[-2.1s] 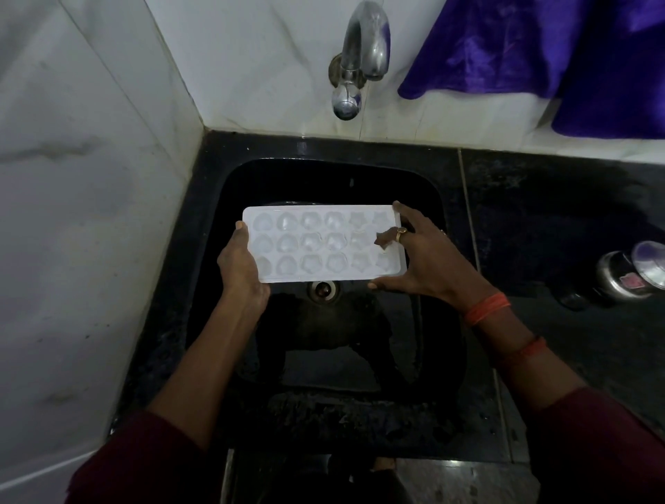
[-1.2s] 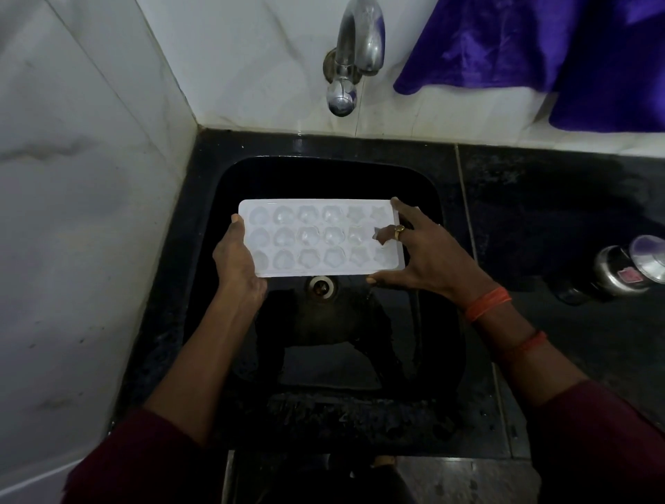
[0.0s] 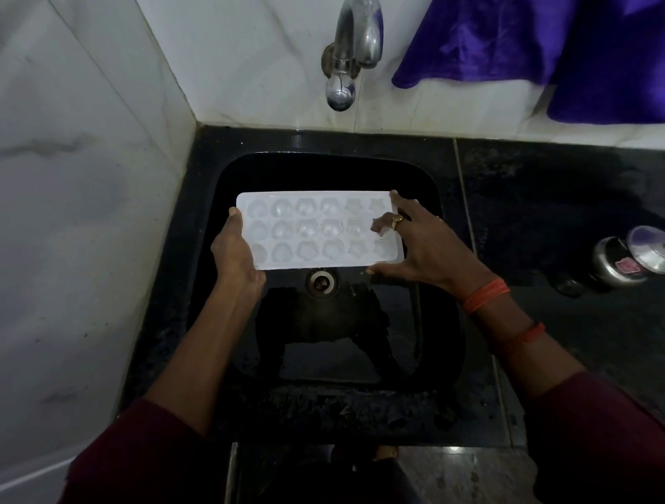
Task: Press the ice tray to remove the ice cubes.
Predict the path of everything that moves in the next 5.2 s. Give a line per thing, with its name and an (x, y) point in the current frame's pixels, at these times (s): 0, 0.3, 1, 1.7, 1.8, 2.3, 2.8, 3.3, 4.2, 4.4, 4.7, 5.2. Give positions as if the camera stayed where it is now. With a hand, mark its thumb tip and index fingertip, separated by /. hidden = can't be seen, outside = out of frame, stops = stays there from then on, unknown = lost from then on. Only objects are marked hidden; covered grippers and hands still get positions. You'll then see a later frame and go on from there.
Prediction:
left hand: (238, 209)/(261, 213) (240, 210)/(262, 215) (241, 206)/(264, 209) (244, 200)/(264, 204) (244, 199)/(265, 204) (245, 197)/(267, 203) (248, 196)/(268, 202) stops
right hand: (370, 270)/(376, 227) (370, 273)/(375, 227) (377, 267)/(384, 239) (378, 266)/(386, 244) (378, 266)/(386, 246) (381, 264)/(389, 244) (383, 266)/(393, 242) (382, 267)/(395, 244) (384, 269)/(389, 243) (381, 268)/(391, 246) (384, 269)/(390, 247) (376, 266)/(377, 242)

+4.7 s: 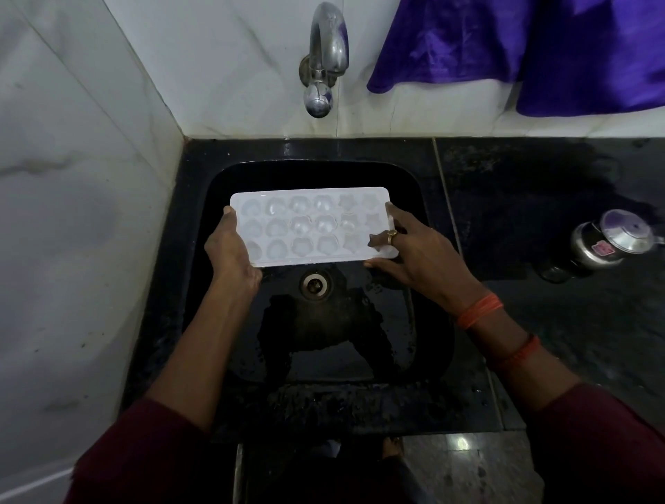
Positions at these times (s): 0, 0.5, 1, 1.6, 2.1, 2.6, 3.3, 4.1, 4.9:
white plastic ice cube tray: (314, 225) (314, 226) (316, 234) (321, 238) (321, 238) (319, 239) stops
left hand: (235, 207)/(256, 211) (236, 208)/(254, 212) (236, 213)/(255, 218) (243, 216)/(259, 221) (242, 217)/(260, 221) stops
right hand: (369, 265)/(374, 244) (360, 262)/(360, 239) (357, 271)/(360, 259) (364, 280)/(363, 262) (362, 280)/(361, 262) (354, 278)/(358, 264) (359, 279)/(355, 261) (357, 280)/(358, 260) (366, 282)/(360, 261)

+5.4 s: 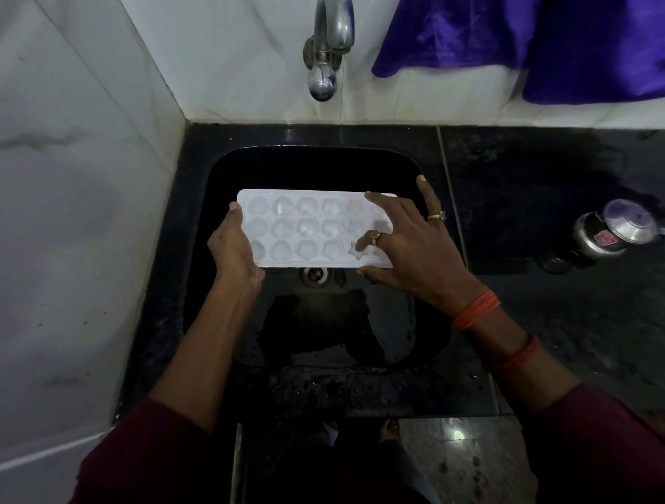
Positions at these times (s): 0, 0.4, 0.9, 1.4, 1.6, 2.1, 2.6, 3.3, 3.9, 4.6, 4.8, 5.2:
right hand: (357, 266)/(366, 247) (363, 271)/(363, 252) (362, 273)/(361, 255) (350, 284)/(358, 234) (351, 285)/(362, 230) (351, 278)/(360, 234) (351, 278)/(357, 230) (341, 274)/(358, 232) (342, 275)/(362, 234) stops

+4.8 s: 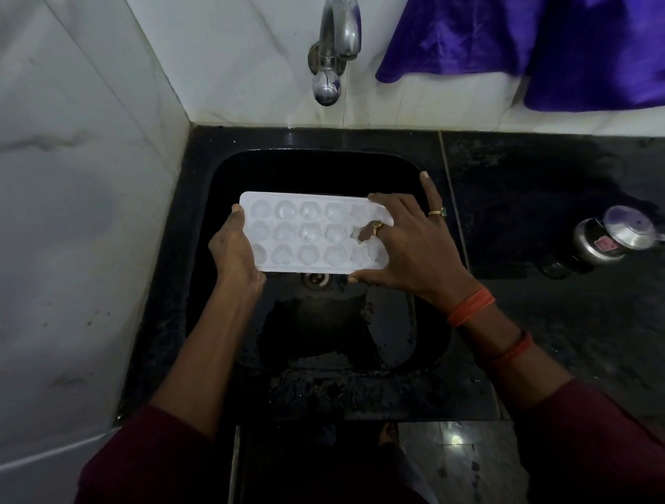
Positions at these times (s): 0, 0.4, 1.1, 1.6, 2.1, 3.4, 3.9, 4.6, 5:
right hand: (350, 276)/(370, 238) (349, 276)/(366, 239) (352, 279)/(366, 237) (351, 281)/(369, 216) (355, 283)/(364, 208) (351, 286)/(370, 213) (350, 284)/(361, 210) (350, 285)/(364, 212) (357, 293)/(359, 208)

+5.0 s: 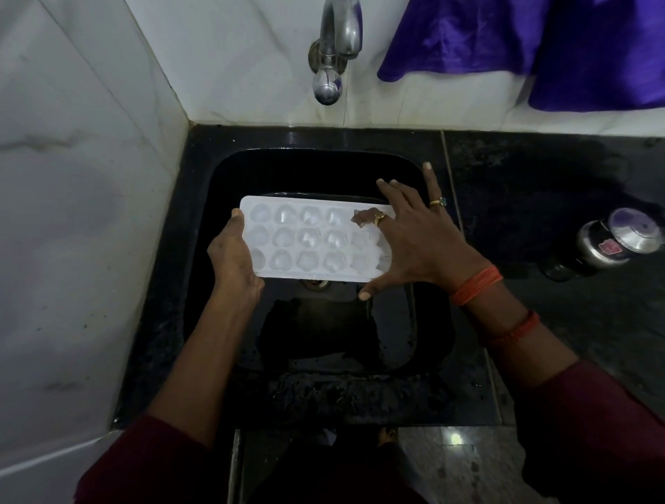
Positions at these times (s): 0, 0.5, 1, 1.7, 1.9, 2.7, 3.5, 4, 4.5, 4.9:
white plastic ice cube tray: (322, 239) (327, 244) (327, 242) (328, 246) (327, 245) (329, 247) (328, 248) stops
left hand: (242, 211)/(260, 218) (247, 213)/(263, 221) (243, 213)/(263, 219) (242, 217)/(262, 223) (243, 218)/(261, 223) (244, 220)/(263, 225) (245, 221)/(263, 226) stops
right hand: (357, 298)/(359, 210) (367, 223)/(379, 230) (370, 214)/(392, 225) (372, 225)/(381, 230) (372, 224)/(377, 227) (358, 230)/(354, 227) (357, 229)/(360, 230) (353, 231)/(355, 232) (350, 234)/(354, 235) (351, 235)/(354, 236)

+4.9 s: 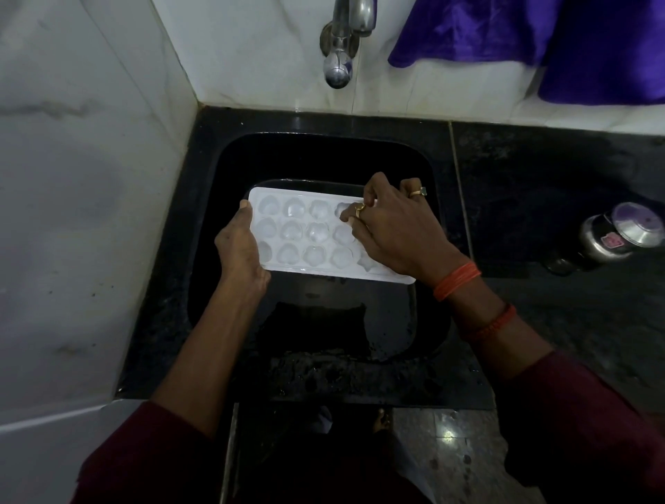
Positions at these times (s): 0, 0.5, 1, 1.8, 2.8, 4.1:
right hand: (356, 216)/(359, 219) (354, 214)/(351, 211) (355, 212)/(352, 210) (354, 207)/(357, 211) (356, 208)/(360, 210) (347, 228)/(358, 237)

